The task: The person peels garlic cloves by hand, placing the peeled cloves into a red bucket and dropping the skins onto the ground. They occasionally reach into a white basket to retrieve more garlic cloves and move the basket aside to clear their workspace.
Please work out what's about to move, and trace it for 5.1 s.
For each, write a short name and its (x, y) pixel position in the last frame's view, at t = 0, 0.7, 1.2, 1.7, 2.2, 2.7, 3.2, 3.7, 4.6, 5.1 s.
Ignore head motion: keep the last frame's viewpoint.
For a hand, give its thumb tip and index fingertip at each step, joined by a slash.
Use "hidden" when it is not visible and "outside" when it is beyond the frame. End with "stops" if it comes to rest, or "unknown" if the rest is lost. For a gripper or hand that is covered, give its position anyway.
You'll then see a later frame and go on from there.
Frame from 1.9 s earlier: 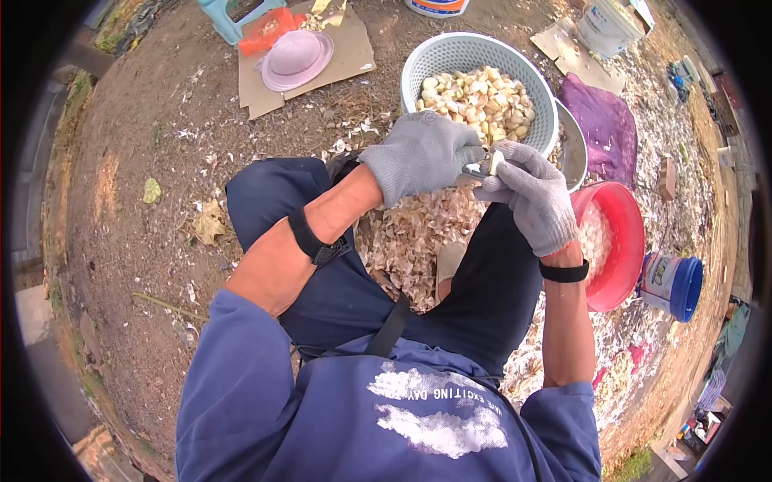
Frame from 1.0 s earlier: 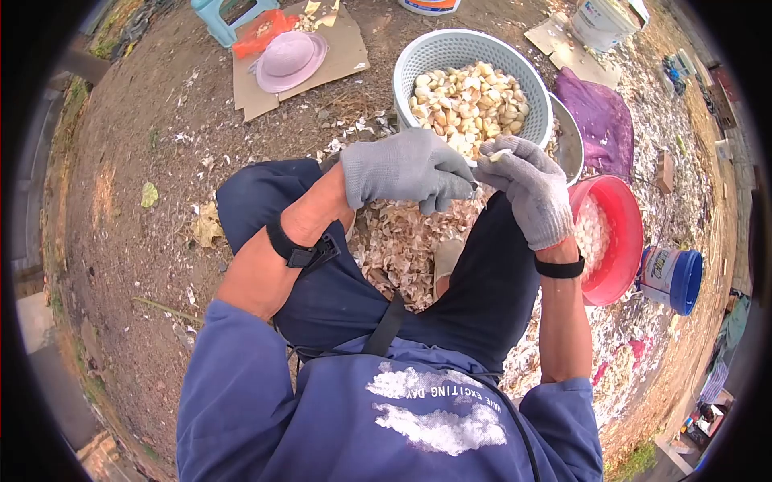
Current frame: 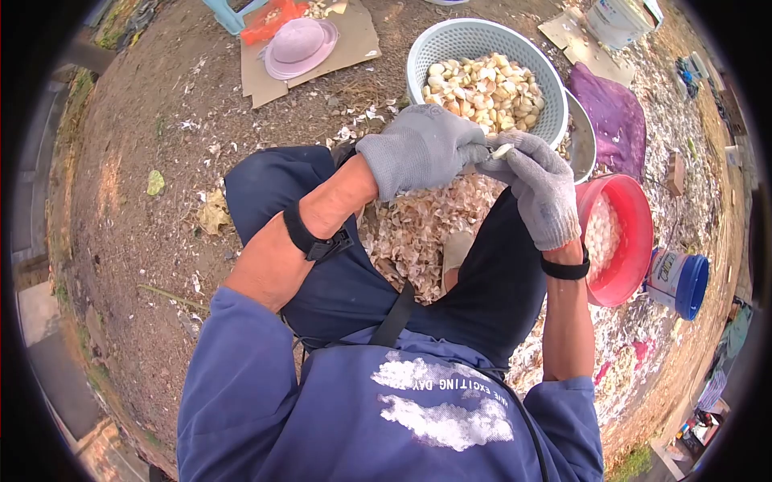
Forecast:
garlic clove: (503, 149) (504, 155) (502, 154) (507, 149) (502, 153) (490, 160) (496, 162) (503, 161) (488, 157) (491, 161)
left hand: (478, 157)/(475, 148) (481, 161)/(476, 154) (478, 154)/(474, 146) (477, 125)/(481, 134) (470, 154)/(466, 150) (469, 159)/(462, 155) (475, 160)/(472, 166) (482, 156)/(483, 163) (467, 152)/(467, 155) (474, 163)/(469, 155)
right hand: (514, 151)/(501, 138) (509, 158)/(499, 140) (507, 159)/(496, 140) (511, 154)/(503, 141) (507, 161)/(506, 145) (493, 169)/(494, 148) (499, 170)/(501, 146) (518, 169)/(503, 150) (500, 164)/(491, 148) (499, 167)/(490, 152)

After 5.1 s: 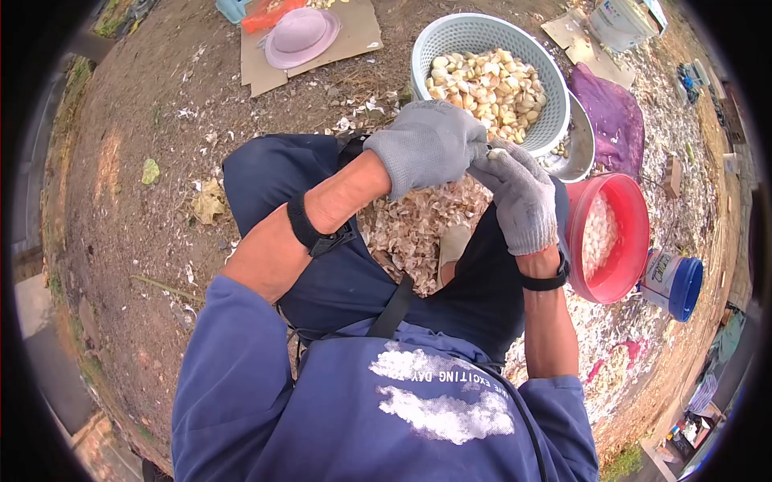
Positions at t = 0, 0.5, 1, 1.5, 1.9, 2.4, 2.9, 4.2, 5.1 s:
small knife: hidden (475, 149) (487, 151) (483, 160) (482, 155) (481, 134) (492, 209) hidden hidden
garlic clove: (496, 153) (504, 151) (503, 152) (490, 160) (492, 158) (547, 162) hidden hidden hidden
garlic clove: hidden hidden hidden hidden hidden hidden hidden (460, 85) (500, 114)
left hand: (479, 154)/(473, 147) (469, 138)/(467, 130) (476, 142)/(470, 131) (474, 161)/(468, 149) (476, 151)/(471, 141) (474, 134)/(470, 121) (478, 201)/(473, 204) (450, 158)/(438, 152) (472, 119)/(468, 109)
right hand: (503, 159)/(494, 144) (525, 157)/(511, 140) (520, 155)/(508, 145) (502, 158)/(495, 150) (504, 158)/(495, 150) (564, 164)/(550, 154) (623, 227)/(632, 218) (467, 89)/(462, 78) (501, 127)/(503, 106)

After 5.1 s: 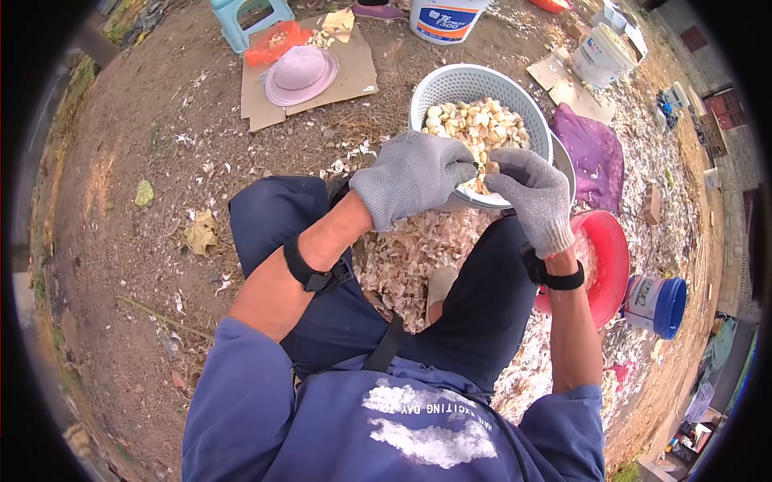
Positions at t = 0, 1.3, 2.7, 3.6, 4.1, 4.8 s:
garlic clove: (491, 167) (486, 189) (486, 183) (485, 188) (482, 188) (488, 195)
left hand: (468, 173)/(463, 163) (472, 188)/(469, 187) (468, 184)/(465, 174) (470, 199)/(462, 187) (458, 203)/(458, 190) (458, 186)/(459, 175)
right hand: (492, 180)/(494, 160) (487, 199)/(489, 181) (495, 189)/(493, 176) (496, 193)/(487, 186) (493, 192)/(485, 188) (500, 197)/(487, 188)

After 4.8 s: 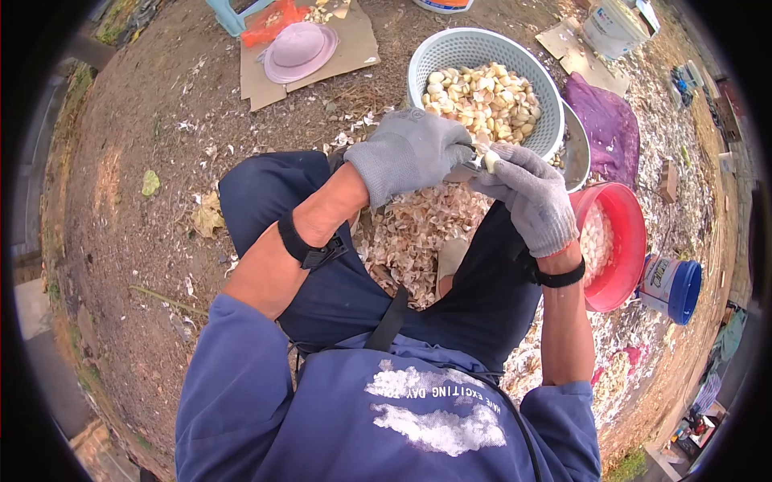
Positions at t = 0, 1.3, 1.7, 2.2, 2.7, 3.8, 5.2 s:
garlic clove: (491, 160) (485, 168) (482, 163) (506, 151) (613, 182) hidden hidden
left hand: (458, 151)/(460, 140) (463, 159)/(463, 158) (463, 162)/(463, 155) (456, 137)/(454, 129) (452, 145)/(454, 141) (443, 179)/(438, 175) (469, 154)/(469, 145)
right hand: (504, 162)/(490, 153) (489, 173)/(484, 154) (483, 170)/(480, 154) (519, 151)/(503, 135) (622, 184)/(614, 170) (508, 131)/(500, 124) (494, 166)/(492, 146)

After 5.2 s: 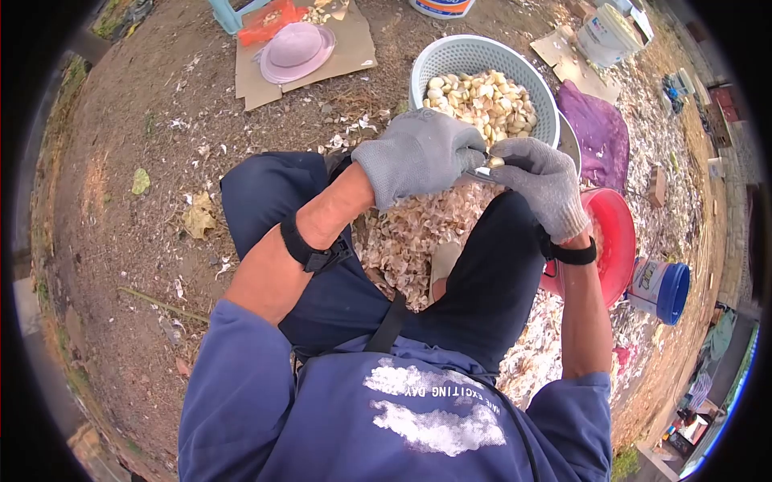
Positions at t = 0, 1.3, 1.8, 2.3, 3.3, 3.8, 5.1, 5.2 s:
small knife: (480, 171) (476, 168) (469, 162) (466, 166) (474, 166) (478, 161) (473, 157) (474, 156)
garlic clove: (496, 163) (490, 163) (493, 157) (497, 158) (493, 160) (540, 165) hidden hidden
left hand: (475, 161)/(474, 151) (474, 162)/(473, 152) (462, 146)/(461, 138) (452, 161)/(451, 155) (469, 157)/(469, 158) (473, 161)/(473, 158) (465, 163)/(459, 155) (463, 161)/(457, 153)
right hand: (497, 172)/(496, 153) (493, 173)/(491, 154) (497, 168)/(499, 143) (503, 170)/(500, 145) (506, 167)/(493, 148) (562, 172)/(545, 155) (506, 134)/(501, 130) (504, 135)/(501, 130)

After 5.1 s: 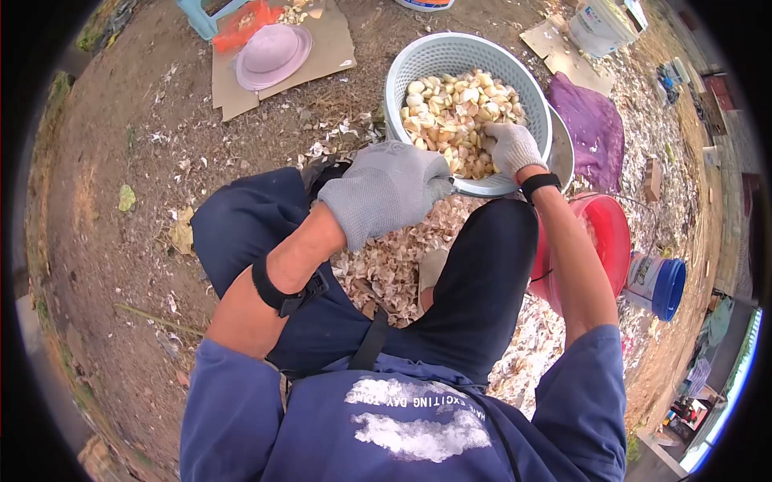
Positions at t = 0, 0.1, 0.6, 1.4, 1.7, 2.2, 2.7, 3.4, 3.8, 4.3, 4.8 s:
small knife: (452, 182) (454, 181) (459, 189) (457, 194) (454, 195) (459, 191) (462, 203) (457, 195) (448, 191) (455, 197) (459, 178)
garlic clove: hidden hidden (488, 144) (478, 177) (475, 177) (475, 178) (471, 192) (476, 183) (487, 176) (494, 181) (609, 221)
left hand: (443, 191)/(437, 179) (441, 189)/(436, 177) (444, 186)/(438, 178) (455, 178)/(451, 165) (454, 177)/(449, 164) (455, 180)/(450, 164) (448, 197)/(450, 182) (453, 188)/(453, 174) (447, 176)/(448, 163) (456, 182)/(453, 168) (450, 178)/(449, 164)
right hand: (493, 141)/(488, 136) (491, 141)/(487, 136) (490, 150)/(492, 134) (492, 178)/(479, 162) (490, 176)/(476, 166) (490, 177)/(477, 163) (483, 189)/(472, 181) (479, 192)/(470, 171) (497, 179)/(472, 165) (507, 188)/(480, 171) (613, 230)/(606, 214)

